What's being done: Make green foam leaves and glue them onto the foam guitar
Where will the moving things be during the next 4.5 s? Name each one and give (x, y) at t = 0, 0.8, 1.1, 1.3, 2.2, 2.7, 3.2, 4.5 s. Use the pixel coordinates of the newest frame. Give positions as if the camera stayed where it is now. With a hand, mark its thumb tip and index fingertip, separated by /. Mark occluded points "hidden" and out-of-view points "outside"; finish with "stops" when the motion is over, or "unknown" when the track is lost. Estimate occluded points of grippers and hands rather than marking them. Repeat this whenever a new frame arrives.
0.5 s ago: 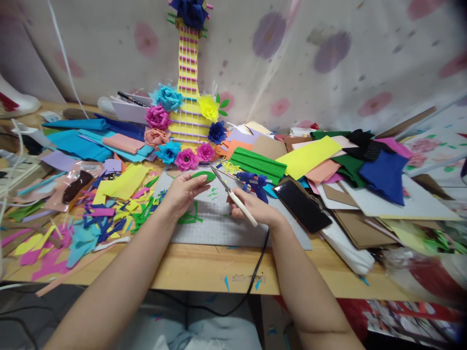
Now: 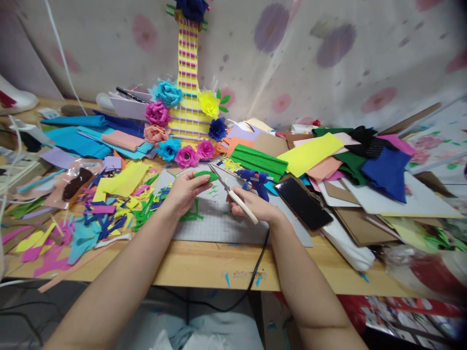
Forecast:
green foam leaf: (207, 176) (206, 175) (206, 175) (210, 176) (220, 202) (219, 190) (212, 183) (210, 185)
white-handled scissors: (233, 195) (234, 194) (237, 190) (236, 181) (232, 188) (237, 184) (229, 195) (230, 194)
left hand: (211, 177)/(207, 176) (211, 177)/(208, 175) (210, 175)/(207, 174) (212, 177)/(210, 175) (225, 204)/(223, 198) (223, 189)/(215, 190) (214, 181)/(207, 183) (214, 181)/(202, 186)
right hand: (227, 210)/(231, 203) (227, 208)/(234, 203) (231, 203)/(236, 199) (222, 191)/(229, 187) (223, 201)/(228, 192) (225, 193)/(229, 187) (222, 207)/(225, 203) (223, 208)/(229, 203)

